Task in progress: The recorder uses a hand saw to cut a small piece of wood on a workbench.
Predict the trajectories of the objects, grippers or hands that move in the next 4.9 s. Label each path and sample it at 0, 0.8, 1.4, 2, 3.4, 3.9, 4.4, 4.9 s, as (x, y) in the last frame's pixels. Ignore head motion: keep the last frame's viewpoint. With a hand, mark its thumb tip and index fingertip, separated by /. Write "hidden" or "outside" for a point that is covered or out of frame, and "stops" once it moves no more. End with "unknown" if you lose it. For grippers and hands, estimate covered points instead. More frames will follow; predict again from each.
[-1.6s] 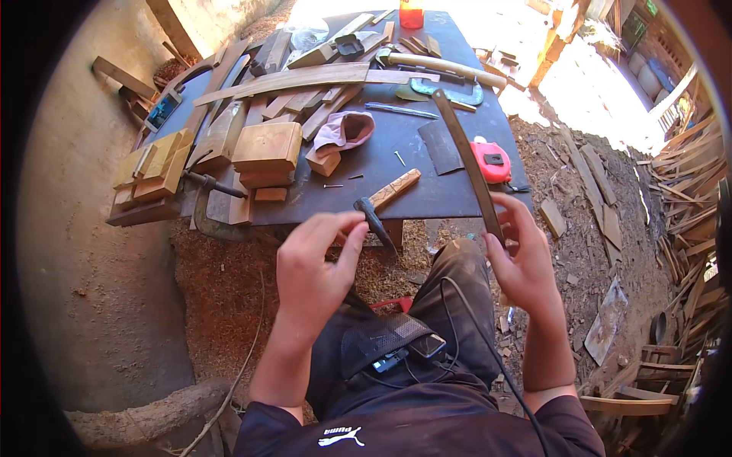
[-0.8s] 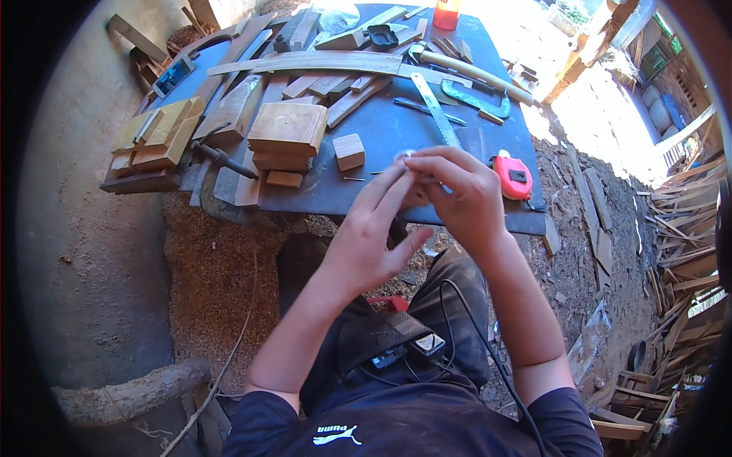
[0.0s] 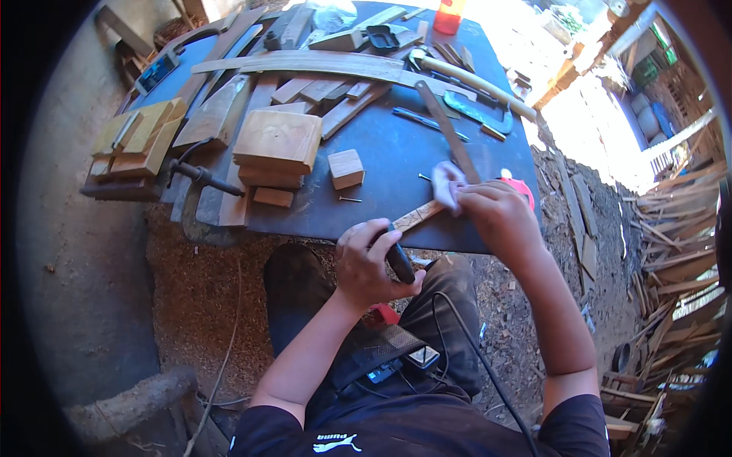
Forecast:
pale pink cloth: (447, 186) (396, 204) (421, 203) (425, 198) (421, 192) hidden hidden hidden
small hammer with wooden handle: (409, 222) (399, 250) (407, 228) (403, 226) (409, 221) (408, 250) (410, 249) (420, 223)
left hand: (420, 267)/(392, 232) (426, 272)/(396, 236) (429, 271)/(403, 232) (428, 271)/(398, 232) (429, 271)/(403, 224) (429, 269)/(404, 225) (434, 271)/(410, 225) (438, 273)/(416, 226)
right hand: (461, 218)/(453, 209) (418, 236)/(398, 219) (442, 224)/(435, 214) (443, 232)/(432, 220) (441, 215)/(431, 203) (425, 209)/(414, 203) (421, 210)/(408, 209) (443, 210)/(433, 204)

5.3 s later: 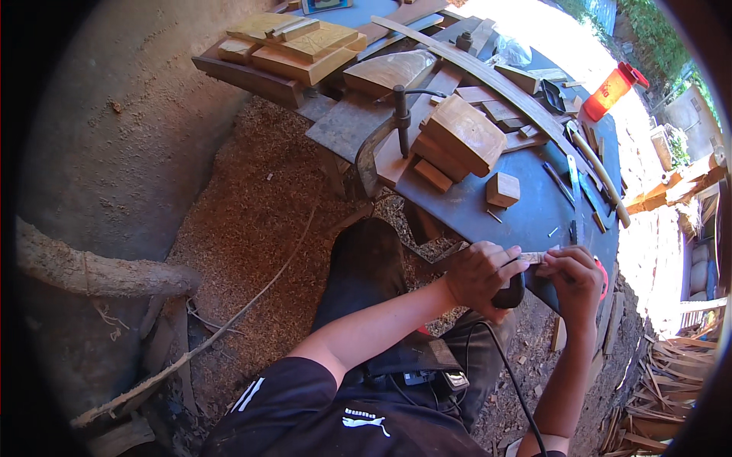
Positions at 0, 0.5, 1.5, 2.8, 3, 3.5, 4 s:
long metal saw blade: (578, 206) (578, 206) (573, 235) (590, 297) (575, 304) (614, 296) (618, 298)
pale pink cloth: (555, 254) (569, 211) (584, 124) (568, 112) (559, 110) (608, 208) (587, 359)
small hammer with wooden handle: (526, 260) (509, 277) (514, 253) (526, 259) stops
left hand: (512, 312)/(522, 262) (509, 313)/(518, 258) (500, 311)/(505, 253) (563, 121)/(559, 104) (554, 113)/(551, 93) (606, 186)/(601, 190) (545, 352)/(544, 318)
right hand: (545, 268)/(546, 260) (528, 270)/(531, 257) (577, 305)/(590, 293) (550, 375)/(559, 356) (550, 372)/(557, 362) (569, 366)/(584, 355) (554, 360)/(574, 351)

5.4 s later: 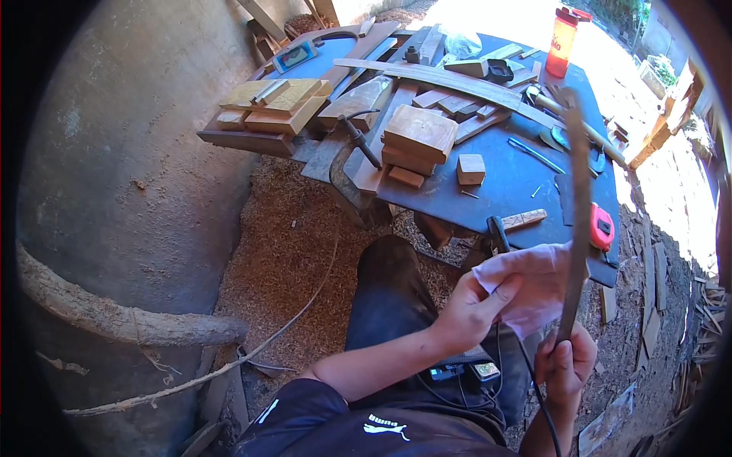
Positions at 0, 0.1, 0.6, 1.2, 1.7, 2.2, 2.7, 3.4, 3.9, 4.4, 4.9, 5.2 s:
long metal saw blade: (581, 223) (593, 222) (565, 218) (555, 216) (497, 220) (480, 220) (515, 235) (519, 220) (524, 224) (531, 228) (519, 204) (527, 220)
pale pink cloth: (532, 286) (538, 287) (550, 282) (549, 289) (529, 275) (531, 288) (531, 291) (530, 263) (534, 268) (536, 268) (531, 243) (535, 268)
left hand: (522, 282)/(532, 267) (522, 282)/(531, 269) (528, 321)/(519, 312) (521, 331)/(526, 310) (529, 309)/(510, 293) (527, 304)/(534, 276) (525, 317)/(536, 298) (512, 241)/(507, 219) (517, 243)/(508, 221) stops
right hand: (567, 345)/(543, 350) (564, 340)/(538, 346) (552, 340)/(582, 290) (543, 335)/(551, 307) (534, 326)/(527, 314) (540, 336)/(558, 293) (531, 314)/(547, 272) (527, 302)/(537, 254) (532, 300)/(540, 249) (538, 297)/(544, 246) (532, 273)/(536, 225) (540, 300)/(545, 252)

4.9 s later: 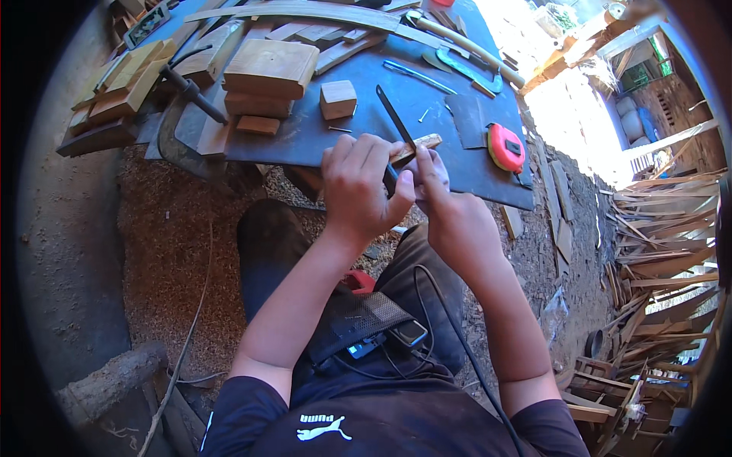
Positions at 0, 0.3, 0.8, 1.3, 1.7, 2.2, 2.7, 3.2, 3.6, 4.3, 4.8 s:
long metal saw blade: (406, 135) (419, 151) (429, 167) (405, 143) (413, 153) (410, 148) (427, 173) (426, 156) (408, 137) (484, 200) (413, 177)
pale pink cloth: (430, 177) (446, 205) (453, 220) (428, 188) (437, 201) (430, 197) (450, 229) (450, 208) (429, 181) (496, 264) (438, 236)
left hand: (410, 174)/(398, 154) (414, 177)/(400, 154) (417, 180)/(403, 157) (408, 178)/(397, 154) (405, 177)/(399, 151) (394, 173)/(394, 152) (405, 176)/(398, 156) (411, 175)/(402, 155) (404, 174)/(400, 155) (387, 170)/(384, 146) (379, 160)/(377, 144)
right hand: (434, 210)/(431, 155) (451, 238)/(448, 184) (451, 236)/(450, 189) (441, 226)/(433, 169) (445, 233)/(438, 177) (441, 233)/(436, 177) (452, 248)/(447, 191) (452, 233)/(445, 175) (451, 230)/(436, 168) (484, 285)/(497, 230) (454, 274)/(442, 214)

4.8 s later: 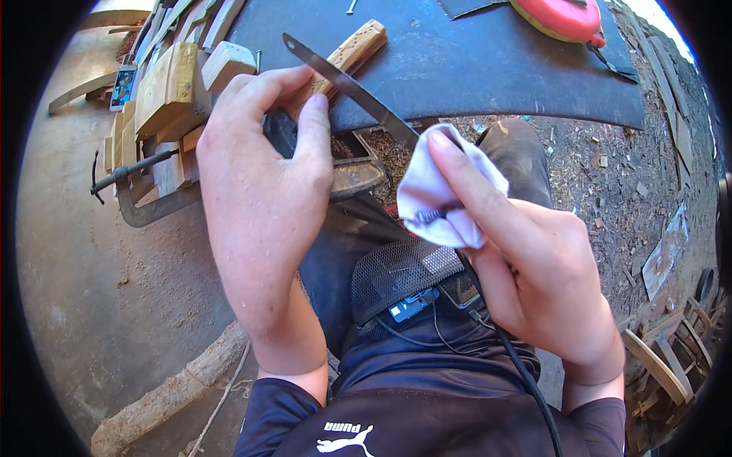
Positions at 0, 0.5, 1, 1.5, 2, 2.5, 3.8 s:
long metal saw blade: (368, 103) (335, 54) (375, 88) (330, 52) (394, 63) (424, 92) (467, 64)
pale pink cloth: (446, 189) (394, 106) (444, 163) (399, 102) (464, 132) (478, 186) (531, 159)
small hammer with wooden handle: (323, 80) (330, 67) (343, 65) (335, 67) (352, 68) (356, 68) (348, 75)
left hand: (310, 102)/(303, 79) (322, 76)/(310, 52) (332, 75)/(315, 53) (332, 76)/(323, 62) (328, 82)/(340, 70) (335, 81)/(343, 71) (359, 106)/(348, 72)
right hand: (493, 243)/(436, 152) (449, 160)/(384, 80) (474, 185)/(402, 104) (468, 164)/(392, 82) (496, 180)/(434, 91) (494, 190)/(437, 98) (525, 195)/(522, 137)

